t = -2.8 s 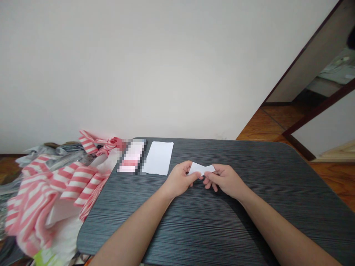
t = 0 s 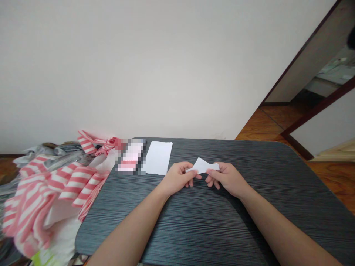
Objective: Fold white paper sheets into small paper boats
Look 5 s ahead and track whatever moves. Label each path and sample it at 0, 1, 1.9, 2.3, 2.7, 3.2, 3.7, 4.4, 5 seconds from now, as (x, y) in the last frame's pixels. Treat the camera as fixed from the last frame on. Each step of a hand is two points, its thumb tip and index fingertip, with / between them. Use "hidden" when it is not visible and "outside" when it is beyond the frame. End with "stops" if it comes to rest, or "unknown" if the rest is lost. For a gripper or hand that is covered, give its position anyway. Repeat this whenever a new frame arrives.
right hand: (207, 171)/(209, 176) (207, 171)/(207, 171) (209, 172)/(207, 173) (208, 171)/(207, 172) (208, 171)/(205, 170) (208, 172)/(201, 168) (208, 170)/(202, 170) (208, 171)/(203, 169) (209, 169)/(207, 175)

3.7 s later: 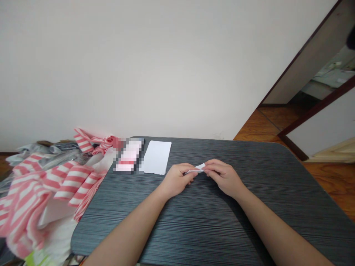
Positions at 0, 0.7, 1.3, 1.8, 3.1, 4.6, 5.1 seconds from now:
folded white paper: (196, 168) (197, 168) (197, 169) (195, 172) (197, 174) (193, 178) (192, 178)
right hand: (207, 171)/(201, 171) (207, 172)/(202, 169) (208, 169)/(206, 175) (205, 173)/(202, 176) (204, 174)/(203, 177) (204, 174)/(200, 173) (206, 174)/(201, 178)

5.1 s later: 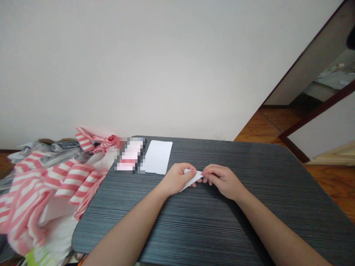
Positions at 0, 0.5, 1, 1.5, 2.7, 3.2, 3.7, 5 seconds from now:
folded white paper: (193, 178) (193, 179) (196, 178) (196, 179) (195, 174) (211, 185) (203, 168) (198, 171)
left hand: (199, 171)/(199, 176) (201, 174)/(201, 180) (200, 175)/(201, 180) (200, 176)/(203, 182) (196, 168)/(199, 168) (203, 179)/(203, 180) (195, 172)/(195, 174) (198, 174)/(198, 171)
right hand: (207, 175)/(202, 178) (206, 176)/(202, 182) (205, 176)/(204, 184) (204, 176)/(204, 183) (207, 171)/(208, 177) (203, 175)/(203, 180) (218, 161)/(208, 163) (207, 171)/(205, 167)

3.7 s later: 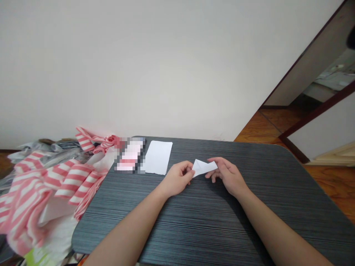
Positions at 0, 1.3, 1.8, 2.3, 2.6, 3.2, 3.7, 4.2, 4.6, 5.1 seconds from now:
folded white paper: (203, 168) (198, 171) (197, 170) (198, 170) (198, 171) (198, 172) (197, 169) (198, 168) (198, 169) (197, 173)
left hand: (195, 172)/(195, 174) (198, 174)/(198, 171) (196, 171)/(198, 171) (196, 171)/(199, 171) (200, 175)/(201, 175) (199, 173)/(202, 176) (197, 170)/(200, 172) (198, 170)/(202, 173) (199, 171)/(202, 175) (202, 175)/(203, 174)
right hand: (218, 160)/(208, 162) (207, 171)/(205, 167) (208, 173)/(209, 168) (207, 173)/(207, 170) (207, 172)/(207, 176) (207, 171)/(207, 171) (206, 173)/(201, 170) (206, 172)/(202, 174) stops

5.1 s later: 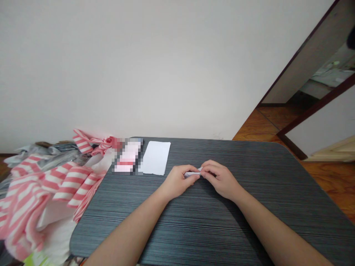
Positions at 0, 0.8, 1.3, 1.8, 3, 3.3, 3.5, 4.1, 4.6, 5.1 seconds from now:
left hand: (199, 176)/(201, 174) (200, 171)/(200, 173) (196, 168)/(197, 171) (195, 169)/(195, 166) (195, 170)/(197, 176) stops

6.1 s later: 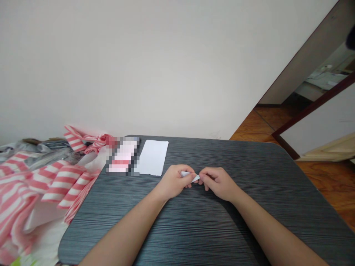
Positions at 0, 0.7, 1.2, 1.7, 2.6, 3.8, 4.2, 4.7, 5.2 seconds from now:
folded white paper: (192, 177) (192, 178) (192, 176) (193, 173) (193, 173) (195, 177) (195, 174) (196, 175) (194, 169)
left hand: (196, 175)/(197, 180) (195, 175)/(198, 181) (194, 171)/(196, 177) (196, 173)/(197, 176) (193, 170)/(191, 169) (200, 184)/(200, 170) (198, 178)/(197, 167) (194, 175)/(196, 164) (191, 171)/(190, 158)
right hand: (201, 176)/(201, 184) (200, 177)/(200, 184) (203, 175)/(203, 180) (203, 173)/(204, 180) (202, 172)/(202, 177) (198, 177)/(199, 176) (200, 174)/(198, 170) (203, 171)/(197, 164) (204, 173)/(196, 168)

